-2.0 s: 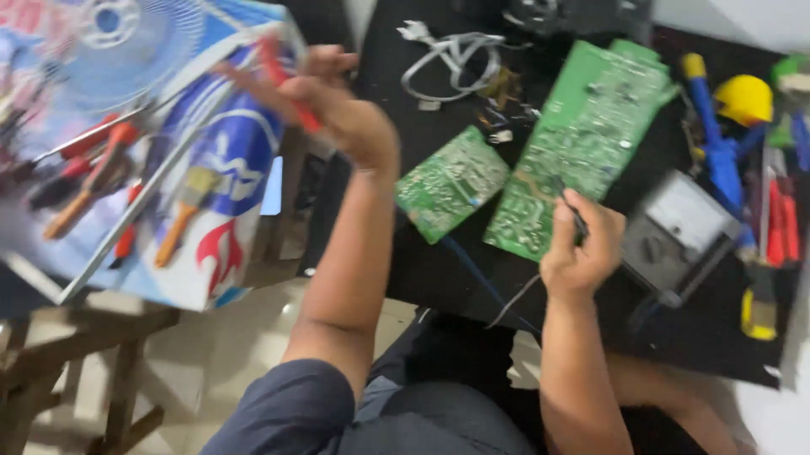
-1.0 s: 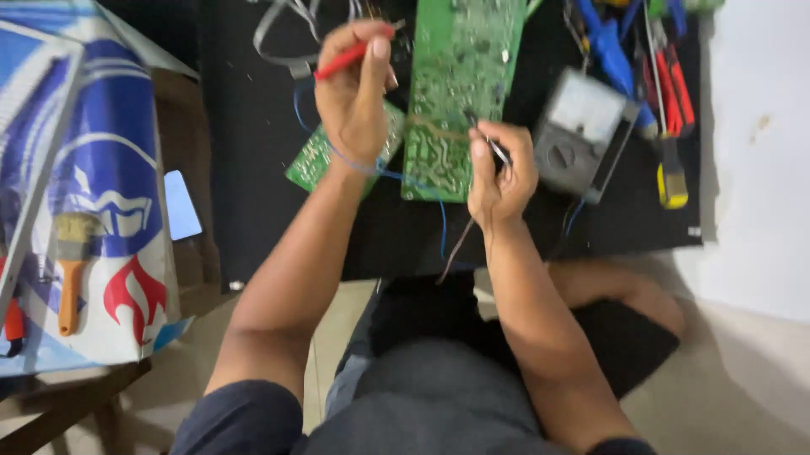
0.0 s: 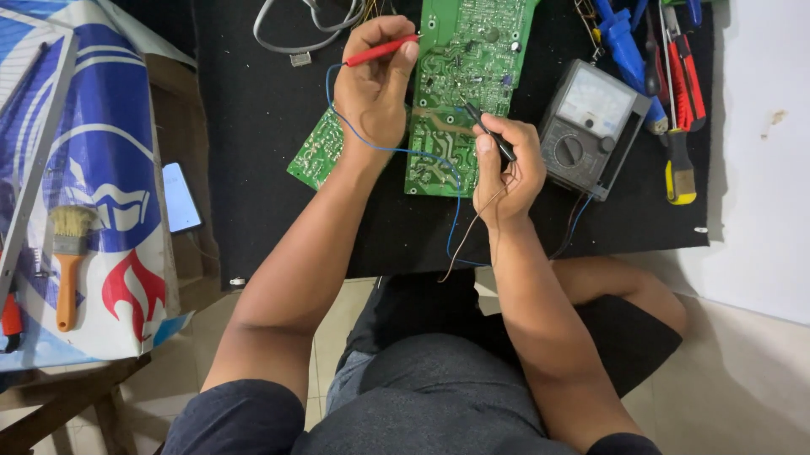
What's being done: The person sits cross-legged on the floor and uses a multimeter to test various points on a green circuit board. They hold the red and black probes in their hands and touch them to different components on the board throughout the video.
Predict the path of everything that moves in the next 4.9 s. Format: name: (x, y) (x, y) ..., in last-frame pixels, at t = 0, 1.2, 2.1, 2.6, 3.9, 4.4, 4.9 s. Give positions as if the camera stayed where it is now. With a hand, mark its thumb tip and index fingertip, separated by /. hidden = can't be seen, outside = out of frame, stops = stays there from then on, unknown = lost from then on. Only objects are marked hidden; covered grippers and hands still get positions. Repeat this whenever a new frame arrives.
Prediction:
black multimeter probe: (491, 134) (492, 135) (492, 133) (492, 134) (511, 140) (506, 135) (507, 134)
left hand: (408, 47)/(402, 28) (405, 51)/(399, 44) (412, 51)/(405, 48) (413, 52)/(406, 49) (415, 48)/(403, 46) (414, 53)/(409, 52) (415, 53)/(408, 51)
right hand: (486, 139)/(486, 122) (488, 141)/(487, 126) (491, 141)/(485, 124) (491, 139)/(485, 124) (506, 139)/(497, 124) stops

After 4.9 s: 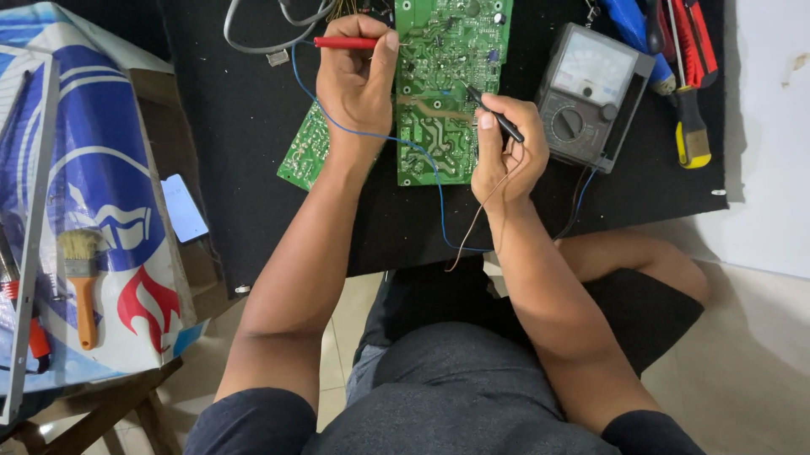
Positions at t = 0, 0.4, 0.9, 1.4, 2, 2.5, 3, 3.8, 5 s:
black multimeter probe: (495, 114) (492, 112) (493, 112) (492, 112) (501, 98) (498, 96) (499, 95) (495, 94) (485, 93)
right hand: (489, 117)/(488, 99) (486, 115)/(484, 99) (486, 115)/(484, 99) (486, 116)/(485, 99) (495, 113)/(500, 81) (491, 111)/(498, 78) (492, 111)/(499, 78) (489, 112)/(495, 80) (479, 113)/(485, 80)

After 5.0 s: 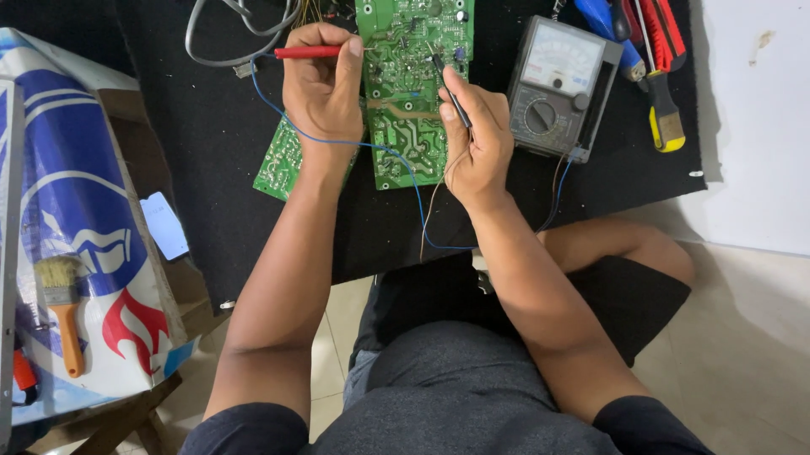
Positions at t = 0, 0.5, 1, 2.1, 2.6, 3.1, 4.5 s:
red multimeter probe: (315, 52) (314, 50) (315, 51) (313, 52) (314, 52) (316, 52) (310, 78)
black multimeter probe: (453, 94) (453, 92) (468, 94) (469, 98) (467, 107) (465, 103) (472, 124)
left hand: (350, 41)/(344, 40) (352, 42)/(344, 40) (349, 43)/(344, 41) (349, 44)/(343, 41) (350, 44)/(346, 43) (350, 43)/(344, 40) (347, 62)/(336, 64)
right hand: (449, 113)/(452, 80) (451, 111)/(451, 79) (464, 111)/(464, 82) (462, 114)/(466, 84) (463, 115)/(462, 90) (459, 112)/(458, 87) (462, 121)/(467, 91)

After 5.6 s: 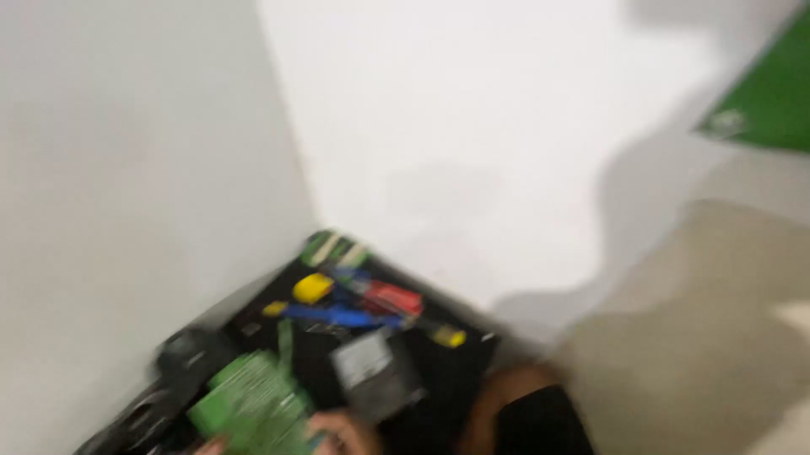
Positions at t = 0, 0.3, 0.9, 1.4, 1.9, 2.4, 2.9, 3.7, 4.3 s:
red multimeter probe: (307, 429) (302, 424) (319, 417) (317, 414) (320, 411) (330, 407) (331, 406) (342, 405) (343, 405)
left hand: (269, 431)/(272, 434) (318, 404)/(317, 406) (334, 402)/(334, 396) (330, 398)/(335, 392) (332, 399)/(337, 390) (340, 395)/(346, 385) (343, 393)/(348, 383) (358, 392)/(359, 387) (362, 392)/(362, 387)
right hand: (317, 445)/(307, 441) (413, 421)/(407, 393) (415, 416)/(415, 399) (408, 412)/(403, 396) (412, 416)/(412, 402) (412, 408)/(408, 394) (416, 405)/(404, 392) stops

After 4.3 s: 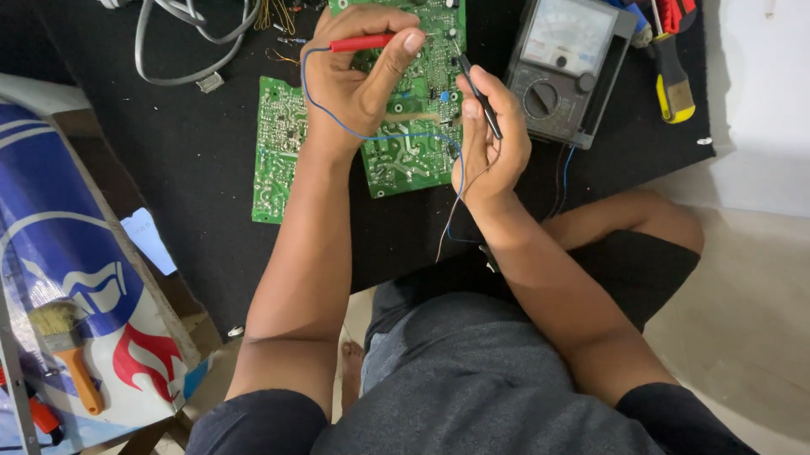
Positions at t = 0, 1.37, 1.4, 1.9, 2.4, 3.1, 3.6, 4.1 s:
left hand: (419, 38)/(414, 30) (421, 38)/(415, 38) (421, 37)/(415, 42) (415, 38)/(409, 40) (421, 41)/(415, 42) (424, 39)/(418, 44) stops

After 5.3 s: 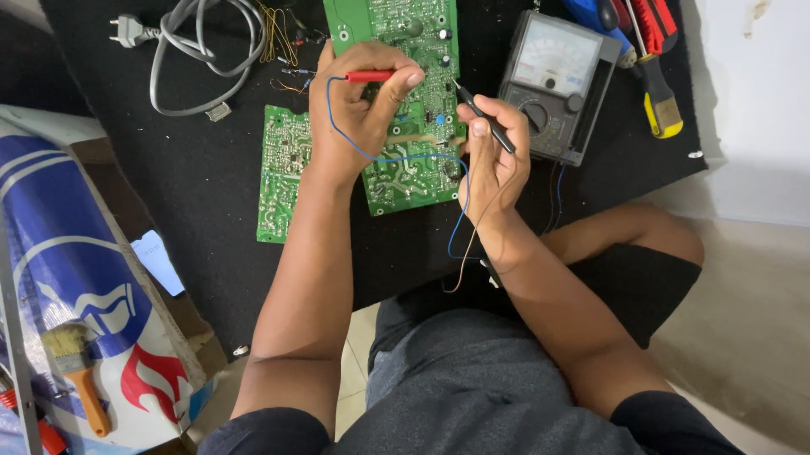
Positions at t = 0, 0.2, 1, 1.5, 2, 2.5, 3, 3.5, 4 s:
left hand: (418, 73)/(413, 76) (411, 68)/(406, 75) (410, 67)/(405, 68) stops

